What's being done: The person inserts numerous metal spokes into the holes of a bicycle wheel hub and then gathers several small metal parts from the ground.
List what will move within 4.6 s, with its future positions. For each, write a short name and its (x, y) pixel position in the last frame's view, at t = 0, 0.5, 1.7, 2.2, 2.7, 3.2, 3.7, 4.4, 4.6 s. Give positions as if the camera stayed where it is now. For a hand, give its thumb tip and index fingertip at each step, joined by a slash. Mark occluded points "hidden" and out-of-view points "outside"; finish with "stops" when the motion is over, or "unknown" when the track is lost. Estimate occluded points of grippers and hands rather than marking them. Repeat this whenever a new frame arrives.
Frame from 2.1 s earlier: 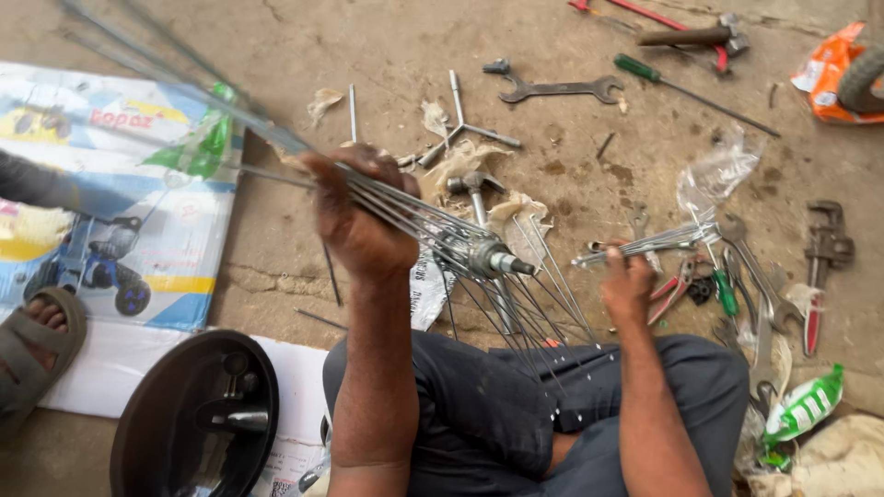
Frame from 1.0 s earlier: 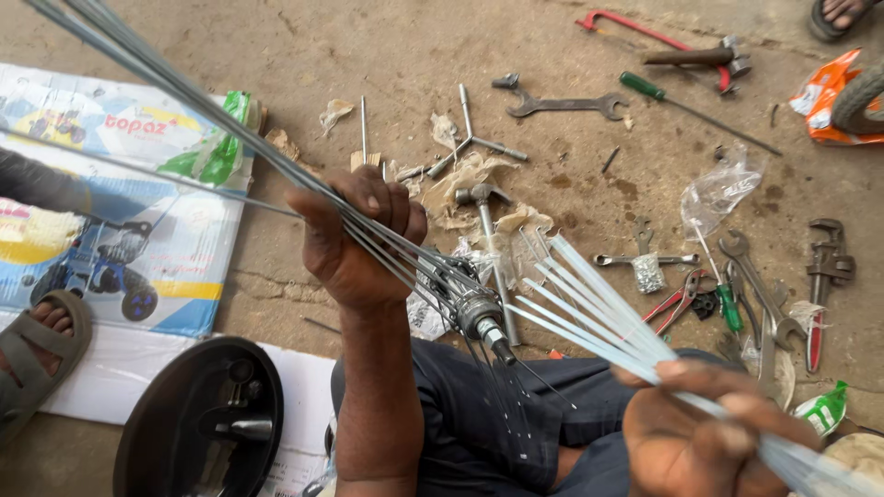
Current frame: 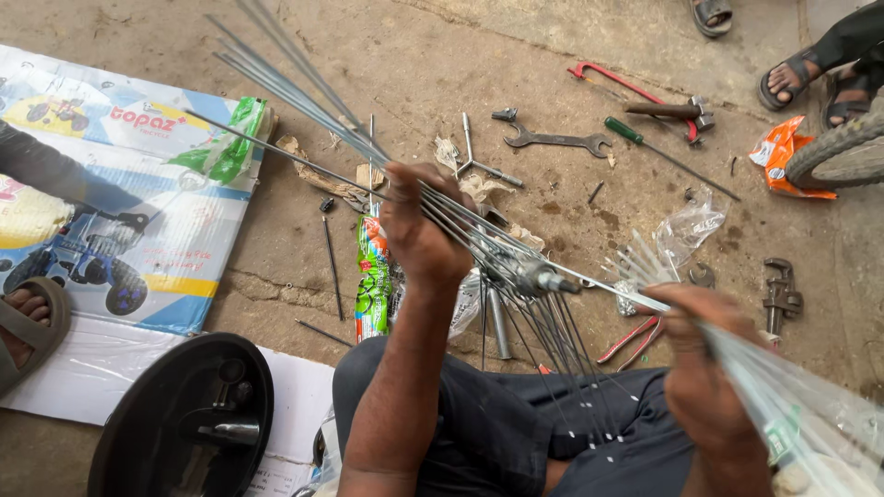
bicycle wheel hub with spokes: (525, 272) (508, 267) (510, 250) (497, 244) (493, 245) (506, 246) (513, 243) stops
large bunch of metal spokes: (732, 352) (706, 370) (735, 303) (639, 228) (735, 200) (723, 206) (730, 167) (629, 187) (735, 232)
left hand: (387, 177)/(433, 186) (350, 166)/(401, 185) (359, 163)/(403, 184) (350, 159)/(391, 179) (343, 166)/(385, 183) (360, 165)/(402, 183) (369, 163)/(411, 181) stops
right hand: (664, 310)/(665, 290) (706, 380)/(696, 355) (670, 285)/(656, 272) (602, 245)/(596, 237) (667, 184)/(670, 162) (681, 202)/(655, 188) (659, 162)/(649, 151) (597, 208)/(590, 172) (694, 227)/(672, 217)

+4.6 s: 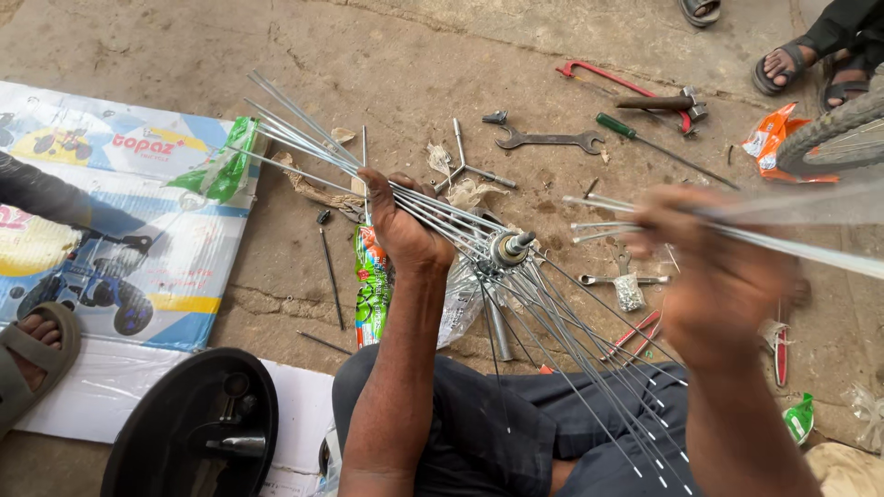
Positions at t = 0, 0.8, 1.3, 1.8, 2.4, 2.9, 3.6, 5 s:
bicycle wheel hub with spokes: (506, 248) (516, 244) (512, 244) (509, 246) (516, 251) (520, 252) (520, 252) (524, 264)
large bunch of metal spokes: (711, 225) (704, 284) (699, 279) (700, 271) (720, 244) (699, 261) (701, 268) (670, 204)
left hand: (360, 174)/(401, 188) (364, 180)/(409, 193) (359, 179)/(403, 192) (358, 179)/(402, 190) (366, 181)/(411, 191) (373, 183)/(417, 194) (371, 181)/(413, 191) (389, 178)/(430, 194)
right hand: (671, 222)/(650, 212) (705, 280)/(682, 265) (715, 277)/(690, 269) (713, 267)/(687, 264) (641, 249)/(637, 239) (700, 258)/(670, 251) (753, 263)/(732, 259) (646, 209)/(632, 177)

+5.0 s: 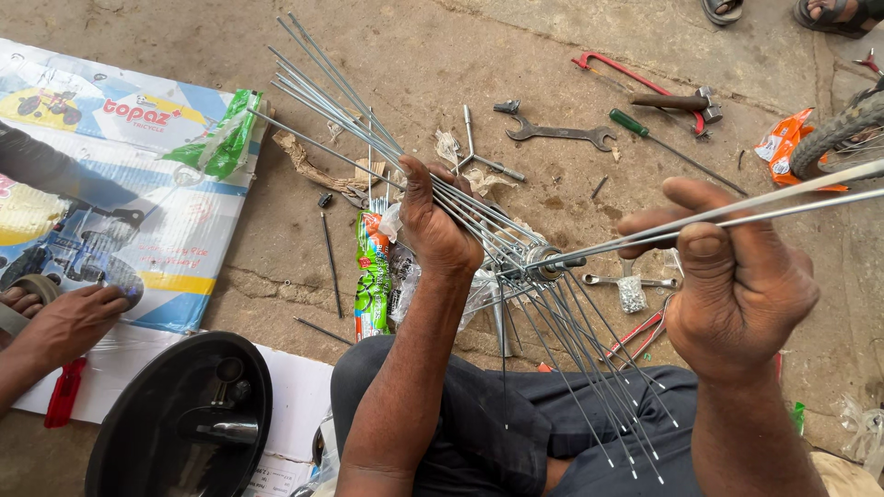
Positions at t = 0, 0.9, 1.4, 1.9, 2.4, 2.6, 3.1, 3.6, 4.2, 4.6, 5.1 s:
bicycle wheel hub with spokes: (539, 264) (539, 264) (541, 264) (539, 282) (527, 300) (531, 303) (545, 298) (528, 308) stops
large bunch of metal spokes: (718, 217) (718, 204) (710, 235) hidden hidden hidden hidden hidden hidden hidden hidden
few metal spokes: hidden hidden hidden hidden hidden hidden (733, 324) (679, 387) (679, 388) (674, 392) hidden
crumpled beige wrapper: hidden hidden hidden (530, 245) (530, 245) (526, 267) (568, 205) stops
left hand: (401, 165)/(443, 185) (401, 166)/(441, 182) (403, 164)/(443, 182) (407, 168)/(452, 190) (408, 156)/(458, 186) (418, 157)/(466, 189) (445, 157)/(487, 183) (448, 158)/(486, 182) (461, 158)/(499, 183) stops
right hand: (694, 221)/(674, 183) (686, 203)/(667, 182) (664, 239)/(651, 228) (676, 268)/(689, 230) (539, 313)/(540, 296) (538, 308)/(544, 298) (834, 360)/(806, 338) (780, 419)/(719, 399) (687, 423)/(695, 386) (649, 381)/(645, 341) (642, 357)/(624, 323)

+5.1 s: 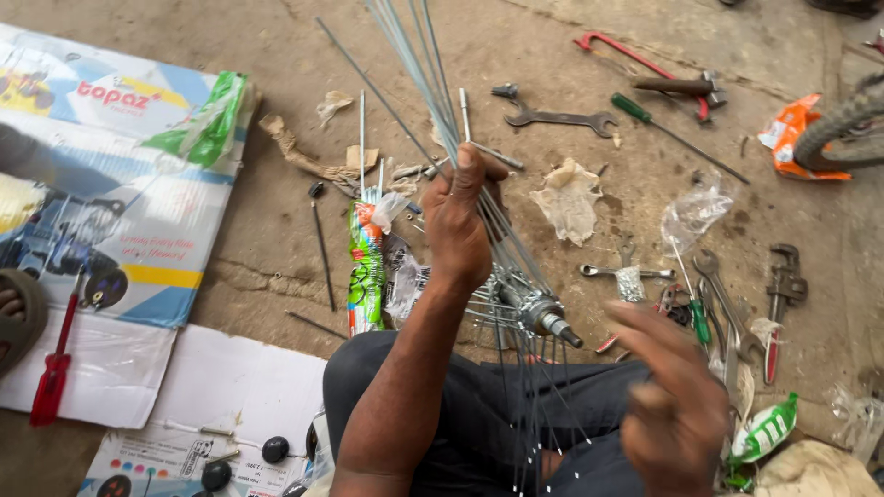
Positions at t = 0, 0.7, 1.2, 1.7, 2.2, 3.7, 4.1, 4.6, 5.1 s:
bicycle wheel hub with spokes: (533, 311) (596, 301) (742, 354) (786, 478) outside outside outside outside (658, 407)
clear plastic sleeve: hidden (623, 253) (764, 212) (752, 243) stops
left hand: (463, 157)/(501, 180) (563, 138)/(566, 171) (805, 249)/(750, 244) (784, 420)/(764, 386) (825, 463)/(787, 416) (814, 447)/(785, 333) (882, 496)/(838, 364) outside/(850, 364) (758, 337)/(733, 300)
right hand: (646, 371)/(629, 334) (549, 350)/(550, 344) (541, 338)/(535, 328) (683, 345)/(663, 337) (712, 281)/(692, 281) outside/(839, 326) (671, 298)/(650, 294) (765, 438)/(782, 360) (751, 332)/(725, 294)

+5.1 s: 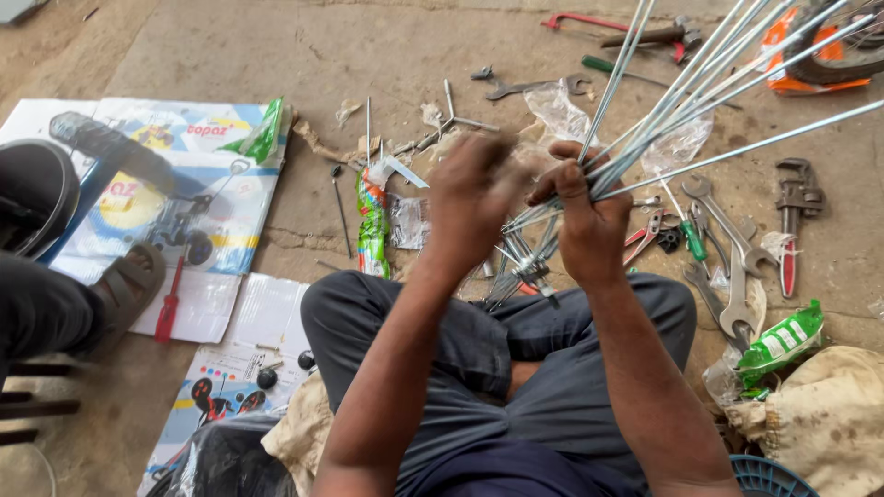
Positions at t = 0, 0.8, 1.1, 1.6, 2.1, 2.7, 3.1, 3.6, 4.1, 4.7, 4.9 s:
bicycle wheel hub with spokes: (525, 265) (529, 240) (539, 242) (527, 254) (572, 231) (570, 231) (511, 271) (486, 246) (451, 192) (389, 229) (420, 231)
single metal spoke: hidden hidden hidden hidden hidden hidden hidden hidden hidden (493, 220) (519, 135)
left hand: (530, 162)/(514, 143) (433, 128)/(445, 119) (440, 138)/(454, 135) (576, 124)/(559, 94) (534, 246)/(522, 239) (519, 168)/(500, 184) (561, 120)/(572, 80) (517, 148)/(483, 146) (465, 38)/(435, 59) (383, 87)/(384, 81) (418, 88)/(415, 82)
right hand: (569, 177)/(560, 159) (598, 157)/(584, 142) (599, 157)/(588, 142) (578, 160)/(564, 158) (703, 162)/(665, 157) (631, 129)/(615, 123) (600, 115)/(559, 109) (506, 142)/(490, 81) (489, 220)/(442, 217) (485, 227)/(480, 226) (524, 121)/(529, 123)

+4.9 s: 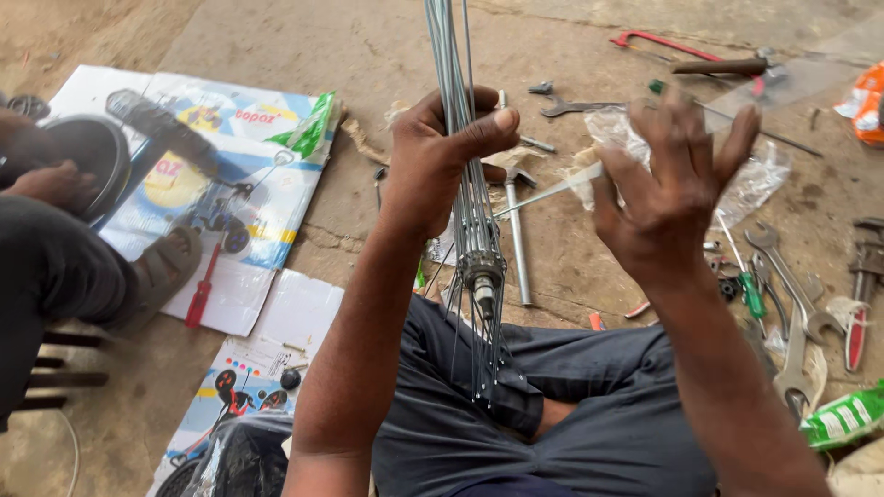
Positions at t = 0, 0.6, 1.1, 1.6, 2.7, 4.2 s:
bicycle wheel hub with spokes: (479, 265) (522, 250) (483, 222) (437, 253) (435, 213) (447, 252)
single metal spoke: hidden hidden hidden hidden (482, 189) (510, 271)
left hand: (502, 118)/(495, 107) (544, 68)/(524, 73) (440, 77)/(434, 97) (396, 179)/(408, 162) (413, 150)/(427, 140) (419, 175)/(429, 157)
right hand: (603, 160)/(607, 162) (528, 255)/(476, 247) (491, 353)/(520, 285) (547, 372)/(521, 349) (446, 185)/(447, 186) (483, 262)/(488, 247)

